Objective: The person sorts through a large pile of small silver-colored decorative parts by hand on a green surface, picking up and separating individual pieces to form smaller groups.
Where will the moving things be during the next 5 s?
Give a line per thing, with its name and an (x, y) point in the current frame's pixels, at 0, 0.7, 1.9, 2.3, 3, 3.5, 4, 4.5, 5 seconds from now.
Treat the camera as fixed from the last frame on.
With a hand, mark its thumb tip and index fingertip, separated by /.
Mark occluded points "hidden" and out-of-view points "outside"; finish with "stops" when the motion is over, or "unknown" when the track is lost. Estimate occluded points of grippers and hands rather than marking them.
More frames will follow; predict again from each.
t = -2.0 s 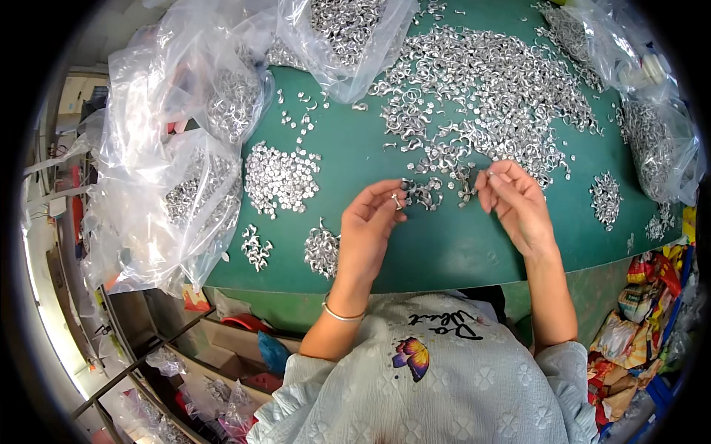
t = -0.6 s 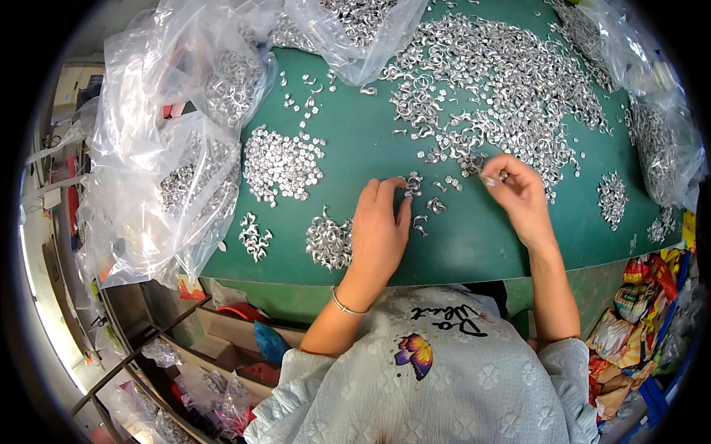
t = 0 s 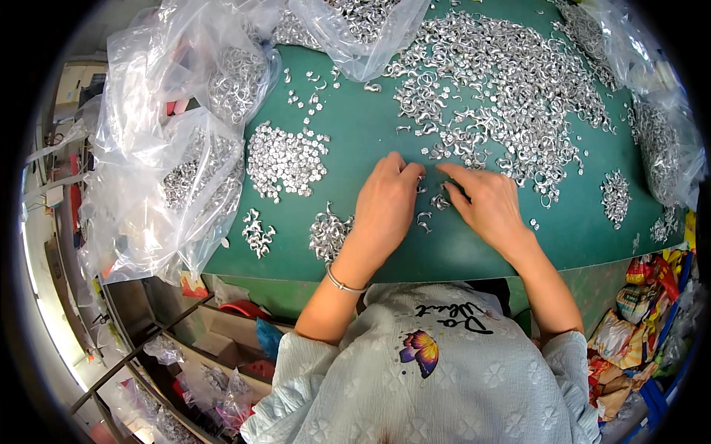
bunch of small curved silver parts: (493, 185) (479, 198) hidden hidden (495, 223) (503, 232) (488, 210) (478, 212) (468, 214)
small curved silver piece: hidden hidden (437, 202) (437, 202) (437, 202) (437, 202) (453, 203) (459, 201) (456, 210)
small curved silver piece: (423, 215) (423, 215) (423, 215) (423, 215) (423, 215) (423, 215) (426, 214) (411, 216) (393, 224)
left hand: (413, 183)/(420, 170) (405, 204)/(427, 185) (414, 207)/(415, 189) (413, 195)/(410, 187) (421, 218)/(422, 204) (427, 226)/(438, 233) (420, 218)/(417, 213) (411, 217)/(420, 207) (413, 227)/(415, 214)
right hand: (448, 187)/(446, 179) (490, 190)/(465, 178) (482, 189)/(468, 192) (464, 213)/(469, 198) (467, 215)/(464, 212) (469, 222)/(469, 208) (461, 204)/(460, 202) (468, 200)/(470, 199) (465, 203)/(468, 201)

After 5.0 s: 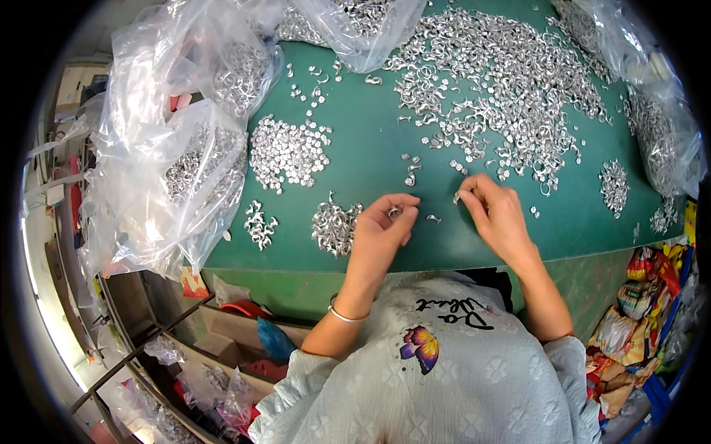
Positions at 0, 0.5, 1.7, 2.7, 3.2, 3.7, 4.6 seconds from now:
bunch of small curved silver parts: (469, 201) (458, 203) (462, 217) (490, 200) (505, 190) (495, 196) (549, 180)
left hand: (414, 214)/(416, 202) (433, 209)/(430, 204) (444, 209)/(443, 203) (428, 208)/(453, 201) (433, 191)/(421, 176) (391, 185)/(388, 196) (432, 149)/(424, 136)
right hand: (465, 190)/(468, 189) (463, 190)/(452, 196) (469, 191)/(445, 196) (456, 209)/(452, 202) (527, 177)/(500, 167) (518, 169)/(482, 162) (548, 145)/(529, 142)

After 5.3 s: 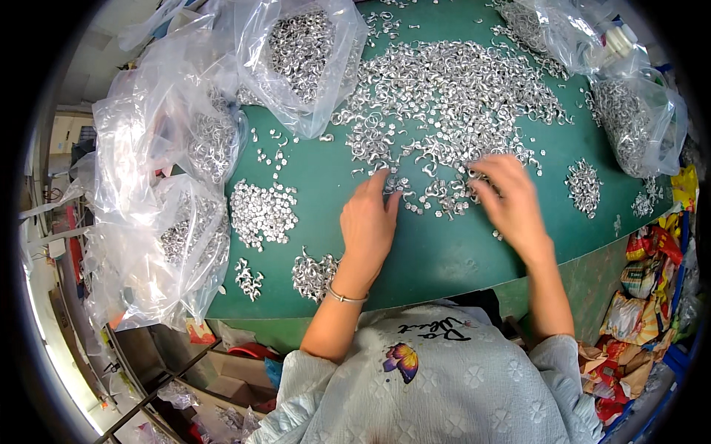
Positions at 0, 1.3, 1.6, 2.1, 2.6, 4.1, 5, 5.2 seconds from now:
left hand: (395, 192)/(386, 176) (407, 179)/(428, 196) (411, 167)/(403, 165) (405, 165)/(396, 156) (400, 174)/(395, 168) (390, 208)/(385, 197) (388, 221)/(384, 208) (381, 224)/(374, 212)
right hand: (476, 185)/(476, 168) (423, 205)/(426, 201) (442, 157)/(440, 145) (444, 151)/(444, 145) (426, 143)/(423, 135) (441, 194)/(441, 190) (468, 225)/(468, 218) (483, 211)/(475, 217)

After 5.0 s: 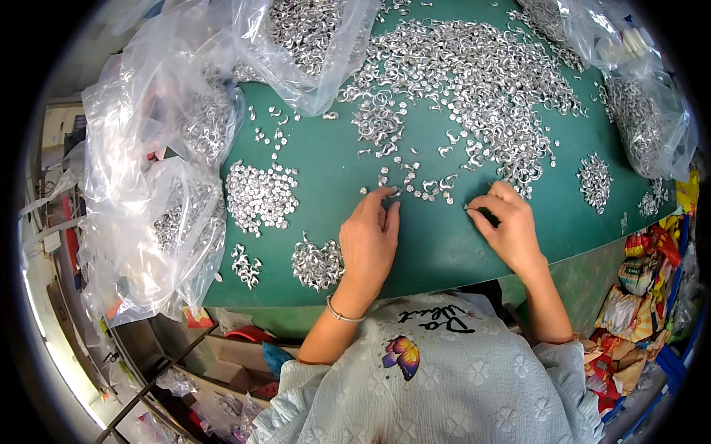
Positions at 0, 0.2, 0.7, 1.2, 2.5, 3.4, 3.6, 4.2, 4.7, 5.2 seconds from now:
handful of curved silver parts: hidden hidden (372, 228) hidden (415, 186) hidden hidden hidden hidden hidden
left hand: (394, 207)/(390, 194) (387, 210)/(379, 197) (396, 217)/(391, 212) (439, 190)/(433, 177) (409, 172)/(424, 167) (388, 211)/(367, 199) (386, 219)/(364, 204) (371, 220)/(358, 208) (371, 200)/(364, 190) (366, 164)/(354, 155)
right hand: (477, 213)/(478, 207) (498, 202)/(489, 207) (448, 193)/(443, 185) (482, 195)/(479, 188) (496, 190)/(484, 183) (413, 193)/(406, 175) (411, 206)/(404, 189) (443, 175)/(435, 189) (389, 185)/(392, 176) (427, 130)/(416, 150)

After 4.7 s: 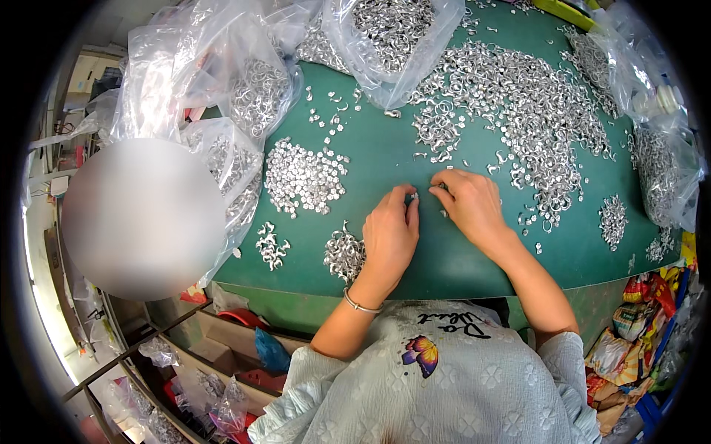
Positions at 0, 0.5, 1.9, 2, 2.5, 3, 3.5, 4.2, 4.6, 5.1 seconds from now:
handful of curved silver parts: hidden hidden hidden hidden hidden hidden (454, 231) (431, 209) hidden hidden
left hand: (414, 202)/(409, 191) (415, 167)/(406, 155) (447, 195)/(442, 185) (443, 196)/(438, 187) (447, 186)/(444, 176) (457, 204)/(459, 203) (464, 203)/(475, 213) (408, 173)/(445, 172) (399, 194)/(408, 186) (408, 185)/(405, 168)
right hand: (434, 190)/(438, 183) (483, 146)/(470, 162) (471, 195)/(472, 188) (475, 205)/(474, 199) (495, 206)/(495, 197) (508, 191)/(493, 192) (473, 218)/(467, 205) (451, 148)/(443, 129) (475, 184)/(467, 178) (473, 189)/(470, 179)

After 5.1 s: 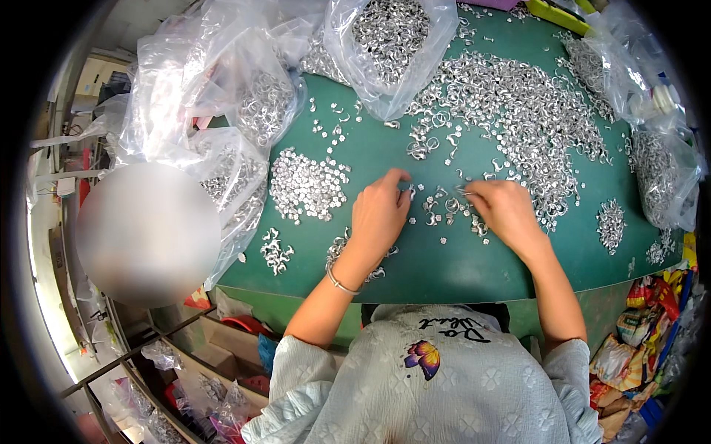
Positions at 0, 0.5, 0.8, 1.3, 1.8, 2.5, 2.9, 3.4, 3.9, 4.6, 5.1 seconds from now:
handful of curved silver parts: hidden hidden (408, 234) hidden hidden (425, 238) (409, 219) (396, 221) hidden hidden hidden
left hand: (408, 193)/(404, 177) (409, 197)/(404, 188) (416, 200)/(426, 216) (427, 207)/(422, 199) (427, 216)/(422, 203) (441, 216)/(442, 218) (409, 197)/(417, 201) (391, 188)/(406, 180) (398, 185)/(409, 185) (414, 205)/(411, 198) (434, 210)/(435, 195)
right hand: (471, 197)/(468, 187) (450, 189)/(452, 184) (450, 198)/(445, 194) (483, 179)/(464, 189) (461, 201)/(455, 201) (473, 194)/(457, 204) (464, 173)/(454, 172) (442, 201)/(439, 189) (455, 196)/(452, 185) (468, 204)/(465, 192) (482, 224)/(479, 205)

